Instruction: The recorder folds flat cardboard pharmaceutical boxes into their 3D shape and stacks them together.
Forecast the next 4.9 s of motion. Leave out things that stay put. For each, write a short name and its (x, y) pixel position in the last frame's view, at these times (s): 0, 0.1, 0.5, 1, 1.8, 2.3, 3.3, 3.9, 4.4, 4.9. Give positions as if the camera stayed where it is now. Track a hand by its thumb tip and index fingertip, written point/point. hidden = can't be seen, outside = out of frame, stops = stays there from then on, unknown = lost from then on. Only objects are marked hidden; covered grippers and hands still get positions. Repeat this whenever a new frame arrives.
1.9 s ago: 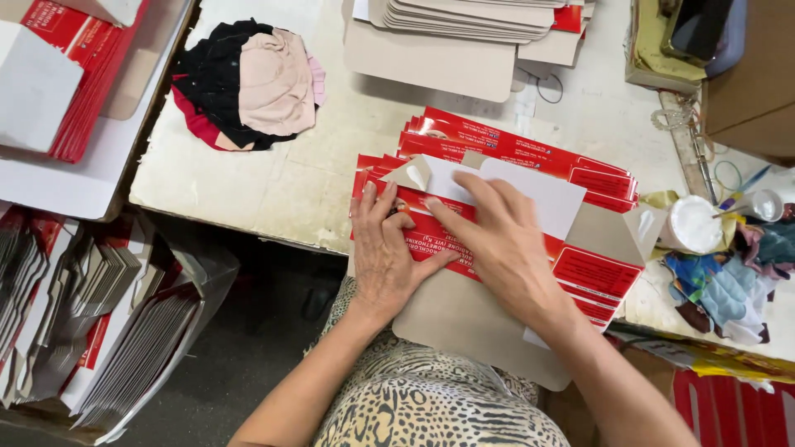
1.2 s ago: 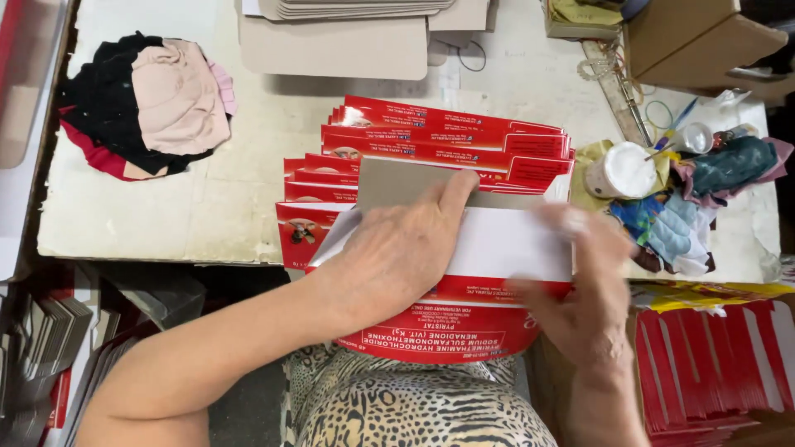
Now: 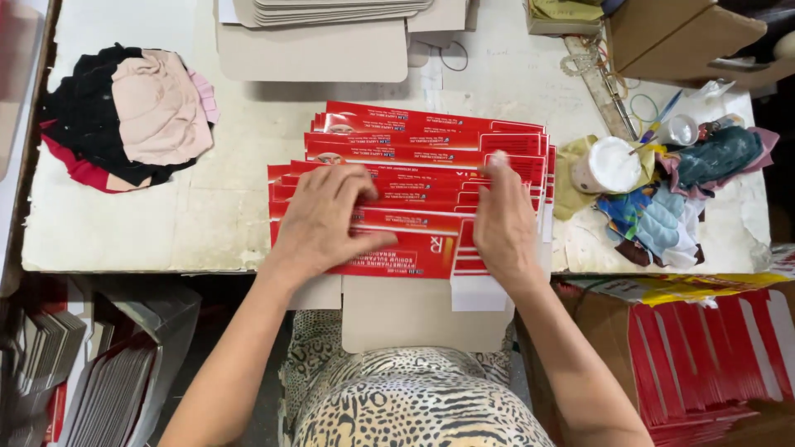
red flat cardboard box: (410, 255) (413, 254) (409, 259) (400, 274) hidden hidden hidden hidden hidden hidden
stack of red folded boxes: (422, 159) (422, 159) (411, 177) (410, 227) (422, 179) (431, 169) (388, 120) (399, 146) (379, 141) (383, 134)
left hand: (394, 239)/(378, 198) (402, 248)/(388, 172) (403, 269)/(387, 149) (386, 272)/(372, 193) (387, 245)/(377, 149) (426, 186)/(382, 148) (380, 194)/(355, 9) (267, 228)/(245, 84) (266, 216)/(162, 51) (289, 186)/(234, 114)
right hand: (496, 191)/(531, 144) (484, 175)/(504, 126) (422, 168)/(444, 80) (451, 269)/(427, 156) (481, 247)/(462, 75) (409, 89)/(414, 3) (403, 158)/outside (529, 186)/(566, 15) (514, 201)/outside (525, 173)/(576, 24)

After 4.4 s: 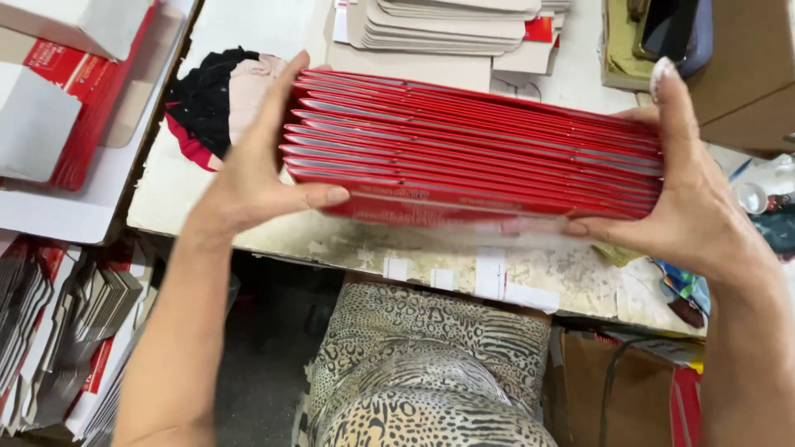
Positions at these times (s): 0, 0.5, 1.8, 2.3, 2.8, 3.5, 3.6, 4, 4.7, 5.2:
stack of red folded boxes: (472, 155) (474, 151) (504, 173) (496, 177) (484, 173) (485, 170) (488, 171) (491, 173) (488, 168) (482, 158)
pink and black cloth bundle: (224, 106) (224, 106) (369, 106) (346, 91) (294, 148) (308, 141) (334, 157) (343, 139) (338, 146) (279, 173)
left hand: (350, 206)/(302, 54) (376, 183)/(343, 114) (388, 143)/(378, 118) (382, 135)/(398, 116) (294, 133)/(293, 110) (338, 138)/(333, 114) (348, 164)/(343, 140) (353, 193)/(373, 165) (371, 199)/(367, 178) (237, 150)/(234, 128)
right hand: (576, 234)/(680, 59) (590, 210)/(667, 82) (581, 233)/(664, 94) (579, 235)/(643, 108) (582, 231)/(652, 100) (582, 229)/(653, 93) (581, 229)/(653, 93) (581, 231)/(647, 97) (577, 228)/(653, 88) (581, 223)/(663, 84)

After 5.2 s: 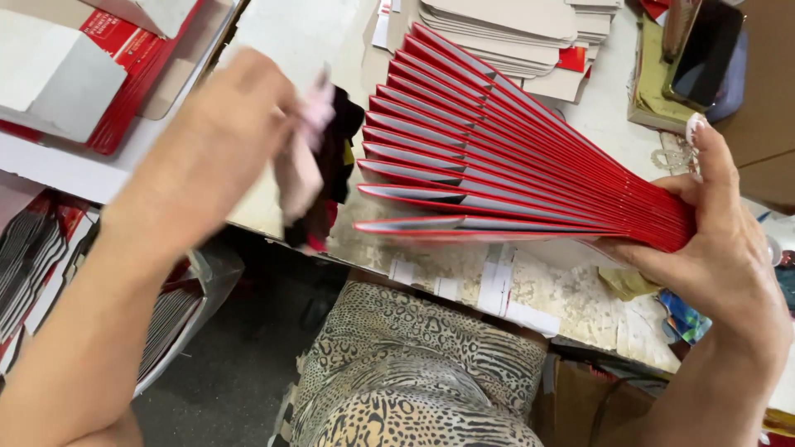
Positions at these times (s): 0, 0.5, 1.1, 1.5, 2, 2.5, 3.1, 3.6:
stack of red folded boxes: (515, 171) (521, 171) (533, 179) (527, 184) (523, 185) (537, 175) (522, 204) (494, 205)
pink and black cloth bundle: (317, 161) (323, 120) stops
left hand: (294, 131)/(296, 110) (343, 200)/(356, 174) (338, 195)/(363, 166) (345, 152)/(378, 113) (353, 195)/(374, 120) (430, 209)/(407, 132) (410, 248)/(366, 99) (388, 225)/(350, 157)
right hand: (605, 246)/(705, 122) (618, 244)/(721, 130) (629, 250)/(744, 139) (630, 252)/(754, 138) (625, 256)/(765, 136) (621, 254)/(787, 127) (622, 281)/(792, 196) (599, 263)/(768, 195)

